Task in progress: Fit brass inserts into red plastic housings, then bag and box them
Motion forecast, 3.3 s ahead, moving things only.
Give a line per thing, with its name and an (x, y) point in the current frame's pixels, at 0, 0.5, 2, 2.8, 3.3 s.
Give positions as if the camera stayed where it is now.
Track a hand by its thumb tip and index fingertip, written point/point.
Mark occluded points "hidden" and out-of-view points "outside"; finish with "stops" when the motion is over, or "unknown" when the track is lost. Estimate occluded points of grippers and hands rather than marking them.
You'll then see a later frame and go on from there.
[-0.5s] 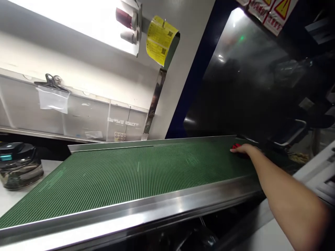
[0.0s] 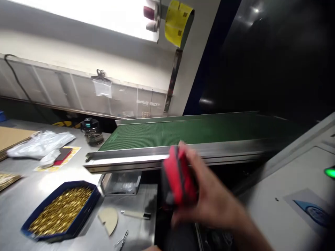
red plastic housing with black trim: (179, 176) outside outside outside outside
right hand: (174, 198)/(182, 145) outside outside outside outside

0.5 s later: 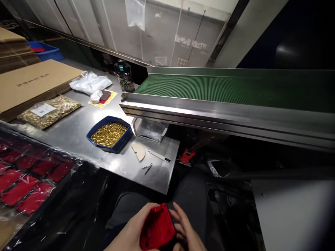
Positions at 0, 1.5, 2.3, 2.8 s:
red plastic housing with black trim: (158, 227) outside outside outside
left hand: outside/(165, 210) outside outside outside/(177, 243)
right hand: (175, 236)/(170, 205) (179, 219)/(169, 229) (181, 216)/(171, 225) (179, 214)/(171, 217)

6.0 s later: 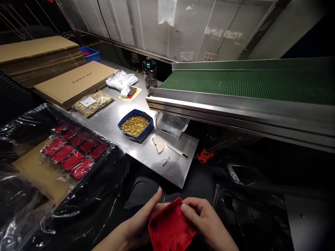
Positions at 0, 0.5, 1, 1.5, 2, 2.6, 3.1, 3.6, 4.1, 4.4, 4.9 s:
red plastic housing with black trim: (172, 227) (162, 190) (140, 196) (146, 193) (143, 190) (144, 196) (146, 204) (144, 208) (138, 211) (140, 207) (137, 202)
small metal clippers: (166, 160) (166, 160) (166, 160) (174, 162) (179, 168) (178, 191) (178, 200) (179, 205) (178, 206) (177, 206) (185, 202)
left hand: (161, 189)/(183, 209) (156, 208)/(158, 169) (135, 215)/(133, 176) (139, 210)/(140, 175) (130, 198)/(144, 175) (123, 193)/(150, 175) (125, 205)/(150, 177) (124, 211)/(148, 176) (108, 224)/(140, 174) (119, 214)/(145, 173) (116, 197)/(146, 173)
right hand: (181, 205)/(178, 215) (181, 183)/(172, 187) (159, 164)/(162, 162) (172, 167)/(171, 163) (175, 168)/(175, 164) (181, 196)/(176, 188) (181, 211)/(177, 198) (184, 215)/(177, 204) (183, 216)/(175, 205) (181, 215)/(173, 203) (185, 212)/(181, 205)

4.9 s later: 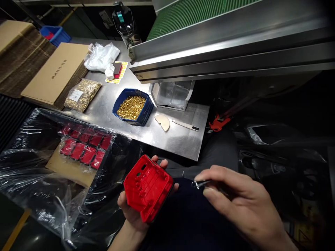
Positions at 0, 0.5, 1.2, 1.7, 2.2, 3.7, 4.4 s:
red plastic housing with black trim: (148, 188) (148, 192) (148, 194) (143, 184) (175, 212) (183, 221) (182, 222)
small metal clippers: (202, 184) (187, 183) (188, 185) (190, 190) (197, 198) (184, 194) (183, 192)
left hand: (121, 189)/(151, 157) (122, 194)/(149, 160) (118, 206)/(148, 158) (116, 194)/(142, 153) (128, 201)/(167, 174) (177, 213)/(190, 184) (178, 206)/(193, 195)
right hand: (205, 195)/(198, 189) (188, 192)/(182, 184) (191, 190)/(183, 182) (196, 196)/(186, 190) (196, 203)/(190, 200) (191, 200)/(181, 190) (190, 199)/(178, 191)

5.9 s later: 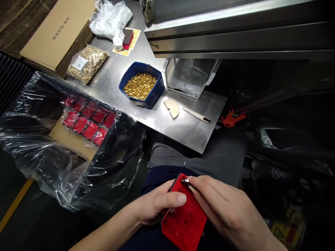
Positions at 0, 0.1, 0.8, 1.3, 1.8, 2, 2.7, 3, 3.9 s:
red plastic housing with black trim: (184, 214) (184, 214) (189, 200) (189, 195) (188, 197) (187, 198) (188, 199) (186, 197) (188, 201)
small metal clippers: (187, 183) (188, 182) (187, 193) (186, 200) (184, 205) (183, 208) (195, 202) (183, 202) (185, 203)
left hand: (186, 197)/(202, 196) (185, 198)/(203, 198) outside/(194, 171) outside/(194, 173) outside/(193, 174) outside/(194, 175) outside/(189, 174) outside/(192, 177) outside/(196, 178)

